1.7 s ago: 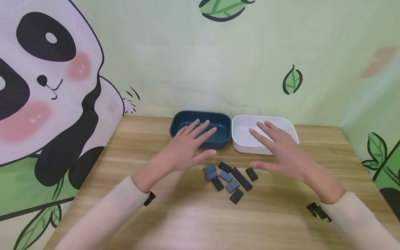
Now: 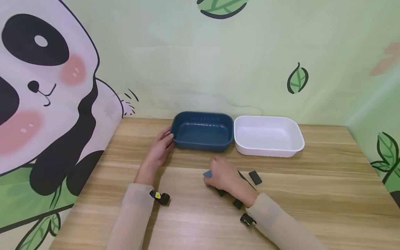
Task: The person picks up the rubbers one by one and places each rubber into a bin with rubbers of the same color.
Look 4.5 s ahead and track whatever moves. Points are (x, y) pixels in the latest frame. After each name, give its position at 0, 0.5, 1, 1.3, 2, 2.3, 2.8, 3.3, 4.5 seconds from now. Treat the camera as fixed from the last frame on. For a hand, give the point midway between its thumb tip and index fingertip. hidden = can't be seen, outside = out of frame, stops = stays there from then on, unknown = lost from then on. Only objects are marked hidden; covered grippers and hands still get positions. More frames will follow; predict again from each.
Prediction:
blue rubber: (208, 174) (205, 170) (204, 131) (199, 122) (197, 127) stops
right hand: (206, 171) (203, 165) (202, 129) (197, 122) (194, 126) (195, 127) (195, 129) (205, 132) (213, 170)

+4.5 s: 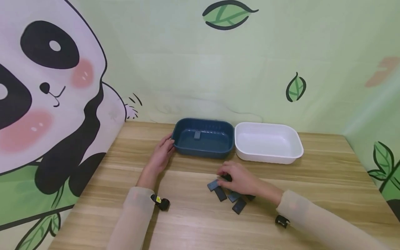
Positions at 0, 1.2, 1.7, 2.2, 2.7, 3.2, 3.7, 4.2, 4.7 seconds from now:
blue rubber: (213, 185) (211, 186) (211, 187) (211, 186) (207, 169) (208, 139) (210, 135) stops
right hand: (213, 174) (206, 183) (205, 184) (206, 184) (203, 166) (205, 138) (207, 134) stops

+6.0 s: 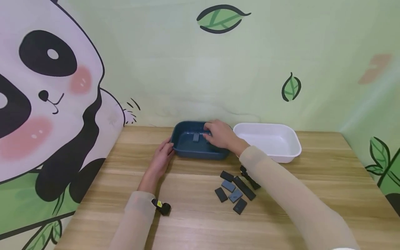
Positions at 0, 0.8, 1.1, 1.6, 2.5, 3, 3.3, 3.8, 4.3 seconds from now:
right hand: (202, 133) (220, 178) (221, 183) stops

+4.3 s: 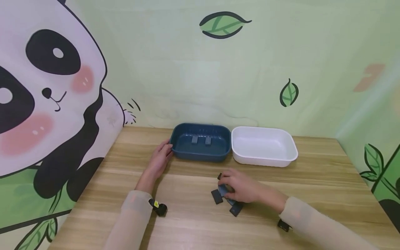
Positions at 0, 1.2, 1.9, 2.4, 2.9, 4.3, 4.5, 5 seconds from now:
blue rubber: (223, 190) (204, 151) (194, 144) (193, 147) stops
right hand: (218, 185) (200, 150) (191, 143) (191, 144) (191, 145) (201, 147) (210, 160) (227, 185)

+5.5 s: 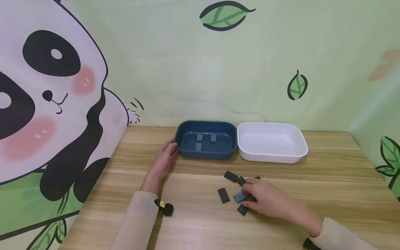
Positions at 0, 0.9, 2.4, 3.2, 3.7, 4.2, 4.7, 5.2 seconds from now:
blue rubber: (240, 197) (237, 196) (230, 178) (213, 141) (212, 146) stops
right hand: (237, 194) (235, 196) (225, 172) (210, 141) (209, 144) stops

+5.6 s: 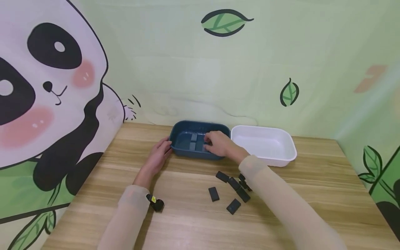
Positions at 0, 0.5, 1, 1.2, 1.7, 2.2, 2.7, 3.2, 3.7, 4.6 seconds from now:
left hand: (171, 138) (170, 137) (186, 136) (201, 149) (210, 173) (212, 189) (211, 190) (212, 190) (212, 190) (214, 188)
right hand: (201, 142) (204, 148) (223, 155) (233, 156) (277, 141) (287, 145) (282, 146) stops

